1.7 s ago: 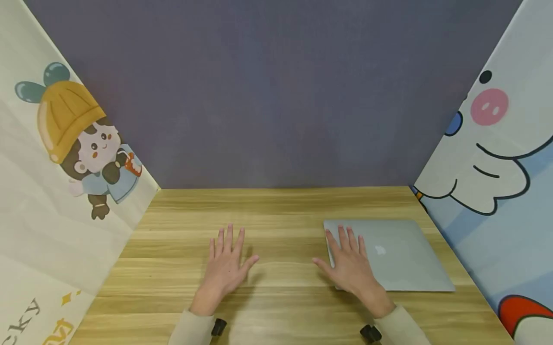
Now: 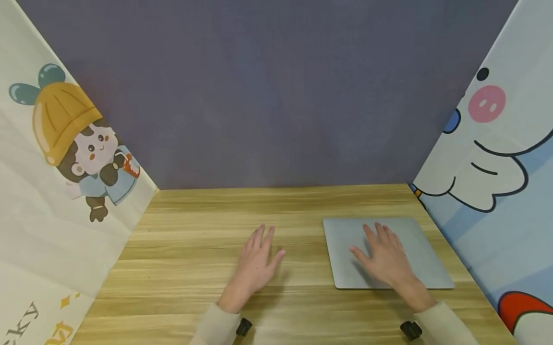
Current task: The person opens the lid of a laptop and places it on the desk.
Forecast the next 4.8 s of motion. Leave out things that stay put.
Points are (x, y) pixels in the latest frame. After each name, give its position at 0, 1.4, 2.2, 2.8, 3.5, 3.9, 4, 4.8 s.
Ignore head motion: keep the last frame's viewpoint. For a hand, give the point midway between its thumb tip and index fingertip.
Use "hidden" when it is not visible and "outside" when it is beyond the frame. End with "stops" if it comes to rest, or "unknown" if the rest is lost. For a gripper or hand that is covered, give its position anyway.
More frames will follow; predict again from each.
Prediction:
left hand: (280, 240) (304, 242) (319, 243) (327, 246) (342, 229) (344, 222) (345, 222) (348, 241)
right hand: (362, 238) (393, 232) (412, 234) (421, 237) (417, 220) (415, 212) (414, 212) unknown

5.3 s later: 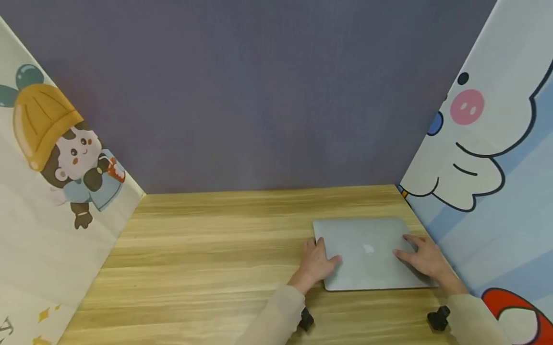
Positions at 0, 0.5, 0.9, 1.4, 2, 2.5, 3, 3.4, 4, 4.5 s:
silver Apple laptop: (371, 252) (371, 252) (367, 251) (359, 250) (347, 260) (338, 259) (326, 258) (324, 236) (313, 237) (305, 239)
left hand: (333, 249) (334, 251) (331, 252) (322, 249) (310, 255) (300, 254) (288, 254) (288, 237) (276, 239) (267, 241)
right hand: (406, 245) (409, 246) (405, 247) (396, 247) (387, 259) (378, 259) (366, 257) (359, 235) (349, 237) (340, 238)

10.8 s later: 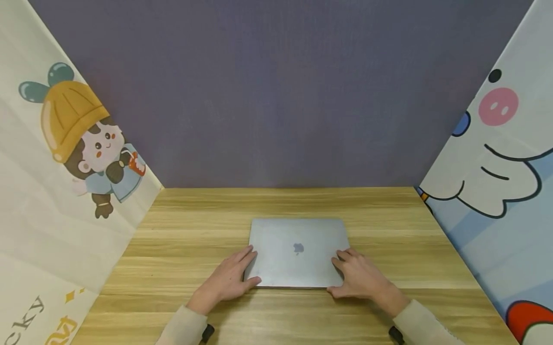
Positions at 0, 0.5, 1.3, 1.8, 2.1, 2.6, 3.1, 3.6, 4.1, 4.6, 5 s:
right hand: (334, 278) (335, 277) (336, 275) (337, 273) (338, 272) (337, 267) (337, 260) (338, 254) (340, 243) (341, 234) (342, 230)

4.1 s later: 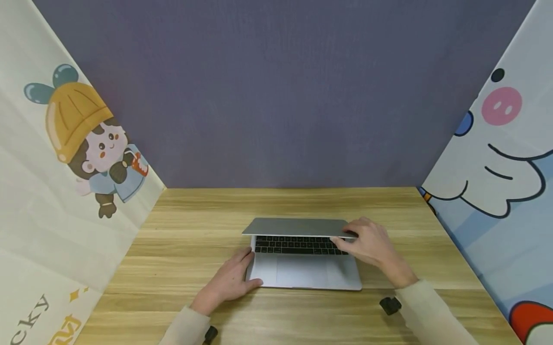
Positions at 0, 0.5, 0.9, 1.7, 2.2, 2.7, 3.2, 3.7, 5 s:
silver Apple laptop: (302, 250) (302, 249) (302, 248) (302, 244) (303, 240) (302, 237) (303, 235) (303, 230) (302, 229)
right hand: (341, 238) (342, 230) (343, 226) (342, 204) (340, 191) (334, 184) (328, 176) (324, 166) (328, 167)

